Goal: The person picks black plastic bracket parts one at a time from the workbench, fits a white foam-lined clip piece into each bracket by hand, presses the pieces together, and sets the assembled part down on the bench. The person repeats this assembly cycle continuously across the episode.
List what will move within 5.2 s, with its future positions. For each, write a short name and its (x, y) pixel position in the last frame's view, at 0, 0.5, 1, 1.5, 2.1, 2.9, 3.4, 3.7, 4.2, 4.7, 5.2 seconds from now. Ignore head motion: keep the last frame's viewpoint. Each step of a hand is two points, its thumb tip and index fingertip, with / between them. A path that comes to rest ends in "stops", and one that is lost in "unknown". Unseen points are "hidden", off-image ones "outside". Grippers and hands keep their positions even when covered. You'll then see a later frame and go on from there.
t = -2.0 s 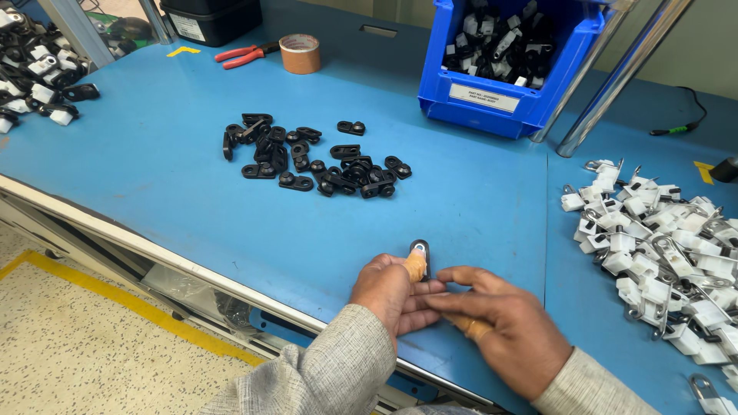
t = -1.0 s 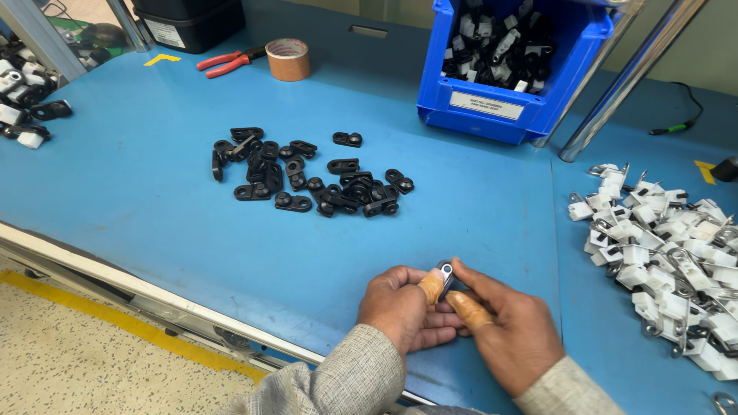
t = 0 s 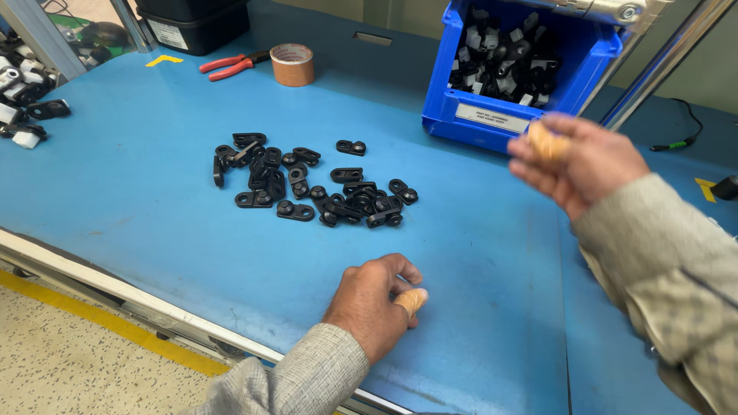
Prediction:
black plastic bracket: (402, 191) (402, 191) (402, 191) (433, 232) (465, 274) (470, 289) (479, 292) (479, 293) (479, 293) (478, 293) (470, 275)
white clip with metal tab: outside outside (657, 395) (533, 332) (531, 309) (530, 288) (510, 282) (503, 280) (500, 278) (496, 274) (499, 265)
left hand: (424, 294)/(417, 284) (350, 246)/(347, 238) (343, 205)/(342, 190) (411, 204)/(404, 187) (463, 253)/(469, 258) (460, 284)/(461, 269) (464, 296)/(452, 275) (463, 300)/(458, 281) (453, 283)/(455, 292) (463, 272)/(457, 276) (470, 297)/(457, 294)
right hand: (544, 137)/(540, 119) outside/(731, 413) (650, 406)/(659, 394) (504, 341)/(505, 308) (525, 315)/(522, 295) (515, 301)/(534, 282) (492, 298)/(503, 271) (488, 294)/(496, 264) (488, 298)/(484, 270) (477, 286)/(481, 264) (481, 278)/(475, 263)

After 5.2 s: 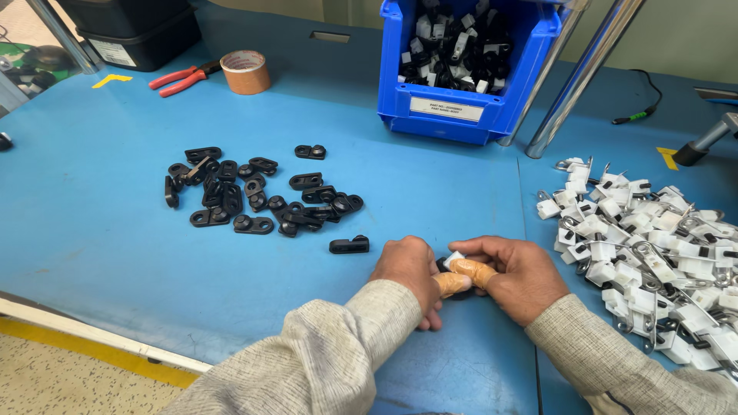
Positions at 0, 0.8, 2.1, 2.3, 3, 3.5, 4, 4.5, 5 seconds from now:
black plastic bracket: (446, 267) (441, 264) (433, 272) (432, 273) (432, 279) (432, 282) (443, 259) (429, 263) (439, 282)
white clip with metal tab: (454, 261) (452, 258) (434, 274) (432, 276) (433, 282) (435, 284) (444, 261) (431, 262) (444, 281)
left hand: (449, 289)/(436, 287) (453, 277)/(443, 251) (448, 291)/(441, 266) (445, 292)/(438, 263) (446, 295)/(433, 276) (450, 297)/(431, 277) (433, 261)/(439, 268) (433, 266)/(431, 270) (445, 288)/(433, 288)
right hand: (460, 268)/(454, 254) (459, 269)/(454, 240) (466, 302)/(452, 266) (459, 302)/(453, 285) (464, 302)/(452, 290) (456, 281)/(453, 287) (461, 263)/(451, 273) (456, 269)/(443, 273) (465, 267)/(454, 264)

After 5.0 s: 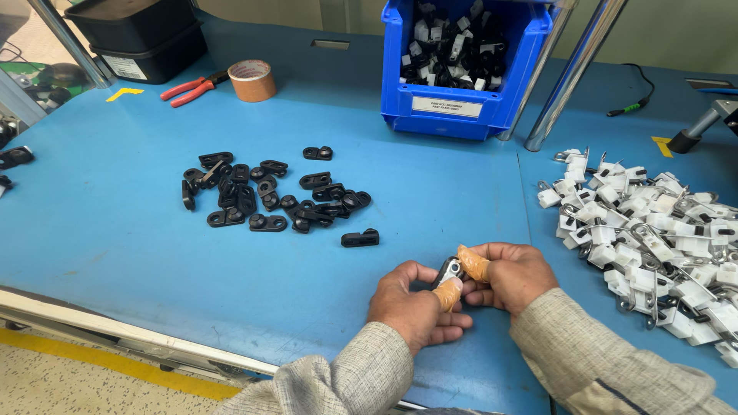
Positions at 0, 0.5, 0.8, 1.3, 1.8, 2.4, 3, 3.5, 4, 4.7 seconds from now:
white clip with metal tab: (451, 274) (453, 277) (452, 272) (448, 266) (440, 264) (449, 269) hidden hidden hidden hidden
black plastic bracket: (360, 239) (360, 239) (360, 239) (360, 239) (360, 239) (360, 239) (360, 239) (365, 239) (379, 260) (400, 276)
white clip with metal tab: hidden hidden hidden hidden hidden hidden hidden hidden (534, 245) (503, 263)
left hand: (453, 281)/(440, 282) (462, 283)/(447, 283) (461, 278)/(447, 276) (458, 273)/(445, 273) (446, 267)/(435, 276) (455, 294)/(437, 264) (383, 245)/(374, 226) (362, 246)/(362, 233) (375, 267)/(374, 253) (392, 281)/(393, 252)
right hand: (470, 260)/(460, 258) (471, 262)/(462, 262) (483, 260)/(469, 269) (476, 254)/(464, 263) (456, 298)/(448, 277) (474, 266)/(463, 258) (484, 120)/(491, 99) (567, 232)/(566, 209) (534, 240)/(529, 212) (501, 268)/(498, 234)

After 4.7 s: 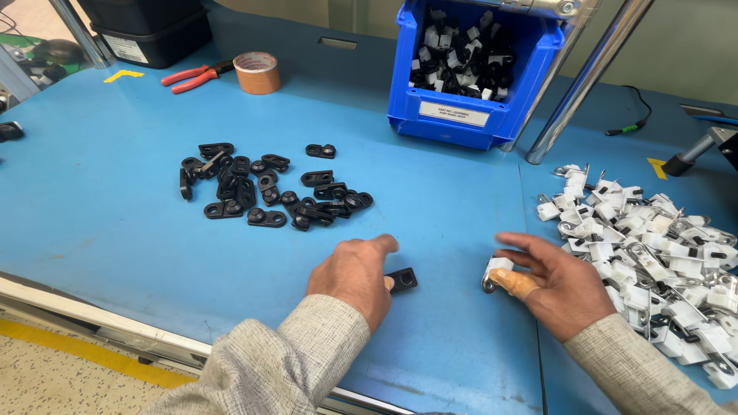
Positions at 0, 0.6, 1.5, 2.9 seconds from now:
black plastic bracket: (399, 280) (405, 289) (423, 296) (438, 291)
white clip with metal tab: (497, 273) (490, 267) (472, 267) (439, 282)
left hand: (386, 285)/(389, 255) (399, 285)/(392, 272) (415, 283)/(400, 284) (423, 271)/(423, 281)
right hand: (495, 277)/(493, 244) (479, 274)/(480, 236) (470, 272)/(481, 248) (438, 290)/(438, 265)

